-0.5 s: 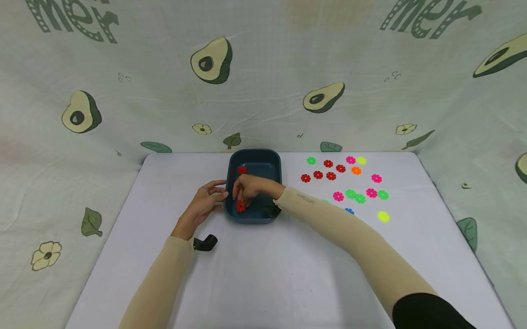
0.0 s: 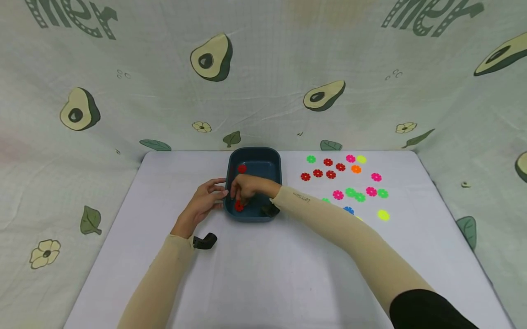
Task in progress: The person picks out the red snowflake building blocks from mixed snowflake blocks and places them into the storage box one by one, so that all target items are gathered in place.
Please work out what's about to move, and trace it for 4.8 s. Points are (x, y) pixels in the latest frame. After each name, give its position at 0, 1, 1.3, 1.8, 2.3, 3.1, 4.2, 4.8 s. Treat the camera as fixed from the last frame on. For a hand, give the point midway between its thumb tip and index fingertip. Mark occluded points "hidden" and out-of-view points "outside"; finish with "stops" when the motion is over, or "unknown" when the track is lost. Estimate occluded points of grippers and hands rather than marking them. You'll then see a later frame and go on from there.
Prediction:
red snowflake block: (340, 166) (340, 166) (340, 166) (340, 166) (342, 166) (338, 166) (269, 163) (258, 166)
right hand: (238, 204) (287, 172) (322, 166) (346, 168) (345, 167) (341, 163) (271, 160) (259, 165)

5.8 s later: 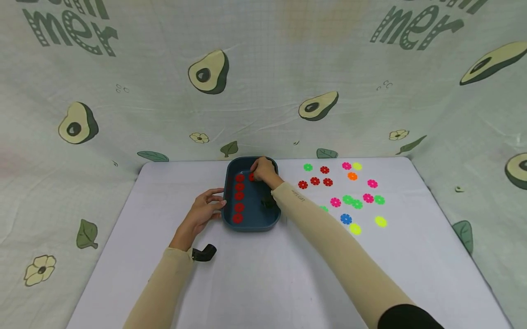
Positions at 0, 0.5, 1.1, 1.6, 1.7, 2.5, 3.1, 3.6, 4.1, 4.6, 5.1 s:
right hand: (253, 175) (256, 171) (292, 168) (332, 177) (336, 179) (332, 181) stops

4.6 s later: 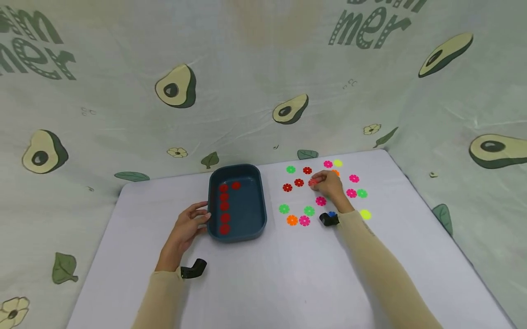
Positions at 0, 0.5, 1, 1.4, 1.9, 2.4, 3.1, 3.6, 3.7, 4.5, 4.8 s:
red snowflake block: (313, 183) (309, 185) (281, 187) (259, 187) (238, 186) (234, 191) (235, 194) stops
right hand: (316, 183) (312, 185) (284, 185) (261, 184) (241, 183) (235, 192) (236, 194) (237, 190) (241, 186) (298, 176) (311, 172)

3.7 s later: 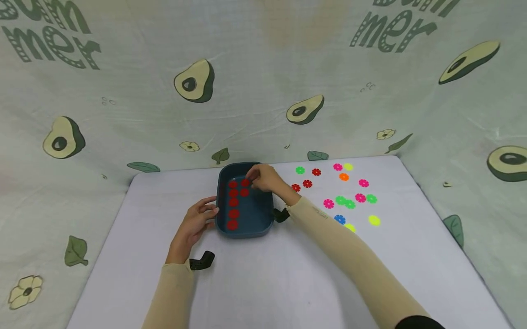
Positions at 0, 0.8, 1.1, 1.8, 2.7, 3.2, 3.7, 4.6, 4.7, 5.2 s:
red snowflake block: (316, 172) (316, 172) (316, 172) (316, 171) (313, 174) (285, 180) (260, 191) (244, 194) stops
right hand: (251, 183) (308, 177) (322, 174) (319, 171) (315, 173) (287, 178) (258, 190) (245, 194) stops

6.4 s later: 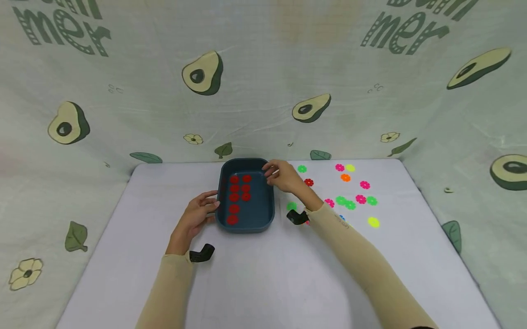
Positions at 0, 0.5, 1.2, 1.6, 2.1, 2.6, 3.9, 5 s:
red snowflake block: (309, 182) (309, 182) (309, 182) (309, 182) (306, 180) (280, 185) (243, 206) (244, 209)
right hand: (267, 176) (305, 176) (312, 182) (311, 181) (309, 178) (281, 182) (242, 203) (261, 186)

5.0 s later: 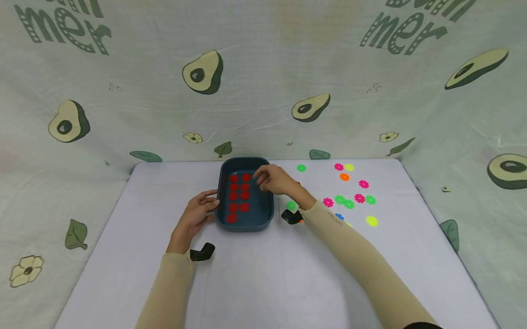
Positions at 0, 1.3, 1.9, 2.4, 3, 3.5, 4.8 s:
red snowflake block: hidden (296, 185) (289, 180) (262, 186) (244, 200) (240, 211) (244, 218)
right hand: (260, 185) (297, 183) (292, 175) (263, 183) (243, 198) (238, 207) (240, 215)

